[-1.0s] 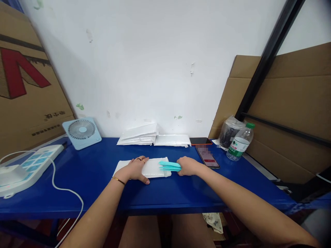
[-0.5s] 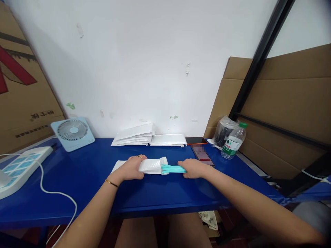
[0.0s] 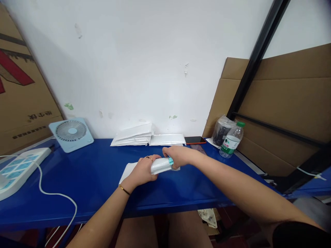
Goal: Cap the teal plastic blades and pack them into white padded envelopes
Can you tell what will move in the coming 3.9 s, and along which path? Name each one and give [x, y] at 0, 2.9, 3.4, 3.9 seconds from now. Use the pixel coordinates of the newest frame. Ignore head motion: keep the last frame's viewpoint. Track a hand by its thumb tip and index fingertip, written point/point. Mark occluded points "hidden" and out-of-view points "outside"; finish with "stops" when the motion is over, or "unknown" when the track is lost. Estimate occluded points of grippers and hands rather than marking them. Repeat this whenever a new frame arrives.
white padded envelope: hidden [133, 131] [130, 141] [134, 153]
right hand: [176, 169]/[166, 157] [150, 126]/[153, 129] [146, 142]/[142, 143] [174, 160]/[170, 157]

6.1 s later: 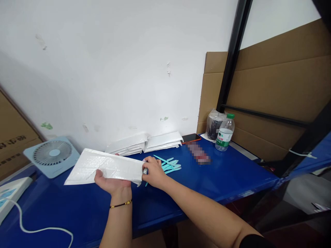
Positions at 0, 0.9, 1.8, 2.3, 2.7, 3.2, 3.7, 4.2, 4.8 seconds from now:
teal plastic blade: hidden hidden hidden hidden [160, 158] [156, 153] [152, 150] stops
teal plastic blade: hidden hidden hidden hidden hidden [153, 169] [160, 164] [157, 159] [157, 158]
right hand: [141, 177]/[142, 173] [172, 173]/[166, 160] [171, 163]/[168, 163] [172, 158]/[170, 159] [170, 158]/[169, 160] [172, 153]/[173, 155] [169, 159]/[170, 159] [173, 155]/[174, 155] [175, 158]/[176, 158]

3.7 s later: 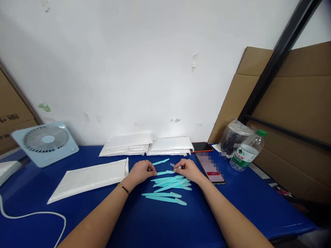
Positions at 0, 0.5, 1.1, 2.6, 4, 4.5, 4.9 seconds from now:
teal plastic blade: [163, 173] [160, 166] [160, 165] hidden hidden hidden hidden
teal plastic blade: hidden hidden hidden hidden [172, 186] [172, 186] [169, 178]
left hand: [156, 174]/[153, 174] [153, 165]/[151, 166] [154, 171]/[153, 172] [159, 180]/[157, 182] [159, 180]/[156, 181] [159, 180]/[157, 178] [154, 176]/[152, 179]
right hand: [175, 170]/[175, 169] [181, 165]/[180, 166] [182, 170]/[183, 170] [183, 180]/[184, 178] [184, 184]/[185, 182] [187, 178]/[187, 176] [187, 179]/[188, 178]

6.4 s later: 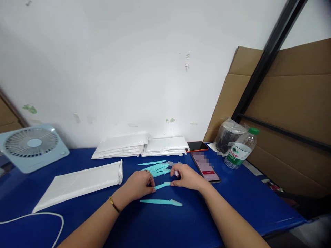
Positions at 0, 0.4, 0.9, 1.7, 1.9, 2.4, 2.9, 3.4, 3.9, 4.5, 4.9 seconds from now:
teal plastic blade: [152, 163] [152, 163] [152, 163] [152, 163] [157, 162] stops
teal plastic blade: [162, 185] [158, 175] [159, 173] hidden hidden hidden hidden hidden hidden hidden hidden
teal plastic blade: [161, 201] [161, 201] [164, 187] hidden hidden hidden hidden hidden hidden hidden hidden
teal plastic blade: hidden hidden hidden hidden hidden hidden hidden [163, 177] [161, 171] [161, 166] [161, 166]
teal plastic blade: hidden hidden hidden hidden hidden hidden hidden hidden [157, 183] [161, 181] [160, 174]
left hand: [155, 190]/[153, 188] [152, 181]/[150, 177] [154, 189]/[152, 189] [168, 223]/[168, 181] [161, 180]/[155, 162] [157, 175]/[153, 163] [155, 177]/[156, 172] [154, 178]/[153, 181] [152, 173]/[152, 175] [155, 179]/[151, 176] [156, 172]/[151, 172]
right hand: [172, 186]/[173, 179] [178, 171]/[179, 171] [177, 191]/[178, 189] [179, 166]/[172, 163] [174, 166]/[168, 162] [177, 166]/[169, 161] [177, 165]/[169, 166] [176, 170]/[177, 170] [173, 169]/[173, 169] [175, 175]/[176, 174] [169, 172]/[170, 173]

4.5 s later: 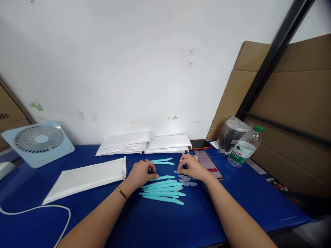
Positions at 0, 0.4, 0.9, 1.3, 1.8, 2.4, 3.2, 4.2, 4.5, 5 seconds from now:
teal plastic blade: [164, 178] [163, 171] [165, 168] [164, 166] [164, 166] [164, 166] hidden hidden hidden hidden
teal plastic blade: hidden hidden hidden hidden [165, 175] [166, 171] [165, 167] [166, 168] hidden hidden
left hand: [158, 176]/[154, 173] [159, 169]/[153, 169] [156, 167]/[155, 166] [157, 167]/[156, 167] [158, 176]/[157, 177] [158, 171]/[158, 172] [160, 168]/[159, 170] [158, 173]/[157, 174] [160, 169]/[158, 169] [162, 182]/[160, 184]
right hand: [178, 172]/[179, 171] [171, 170]/[173, 170] [179, 163]/[179, 164] [177, 164]/[177, 166] [183, 169]/[183, 169] [177, 171]/[179, 171] [173, 169]/[174, 169] [179, 174]/[180, 173] [175, 169]/[176, 169] [181, 183]/[181, 182]

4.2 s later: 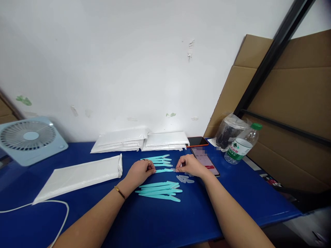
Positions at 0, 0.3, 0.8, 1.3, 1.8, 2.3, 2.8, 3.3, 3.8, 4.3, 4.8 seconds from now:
teal plastic blade: hidden hidden [165, 180] [155, 159] [162, 163] [161, 164] [162, 165] [149, 166] hidden hidden hidden
teal plastic blade: hidden hidden hidden hidden hidden hidden hidden [168, 184] [163, 166] stops
clear plastic blade cap: hidden hidden [176, 179] [175, 160] [171, 159] [170, 162] [168, 163] hidden hidden hidden hidden
clear plastic blade cap: hidden hidden hidden hidden hidden hidden hidden [177, 169] [175, 161] [176, 160] [174, 163]
left hand: [155, 170]/[154, 172] [156, 167]/[155, 167] [158, 179]/[156, 181] [156, 163]/[154, 169] [155, 166]/[156, 172] [155, 166]/[156, 172] [155, 165]/[155, 170] [162, 187]/[160, 186] [156, 167]/[156, 170] stops
right hand: [176, 171]/[177, 170] [172, 167]/[173, 167] [178, 180]/[178, 179] [177, 156]/[176, 155] [175, 156]/[176, 156] [172, 160]/[173, 160] [169, 163]/[170, 163] [178, 172]/[179, 170] [177, 161]/[176, 160] [179, 155]/[179, 158] [173, 159]/[173, 162]

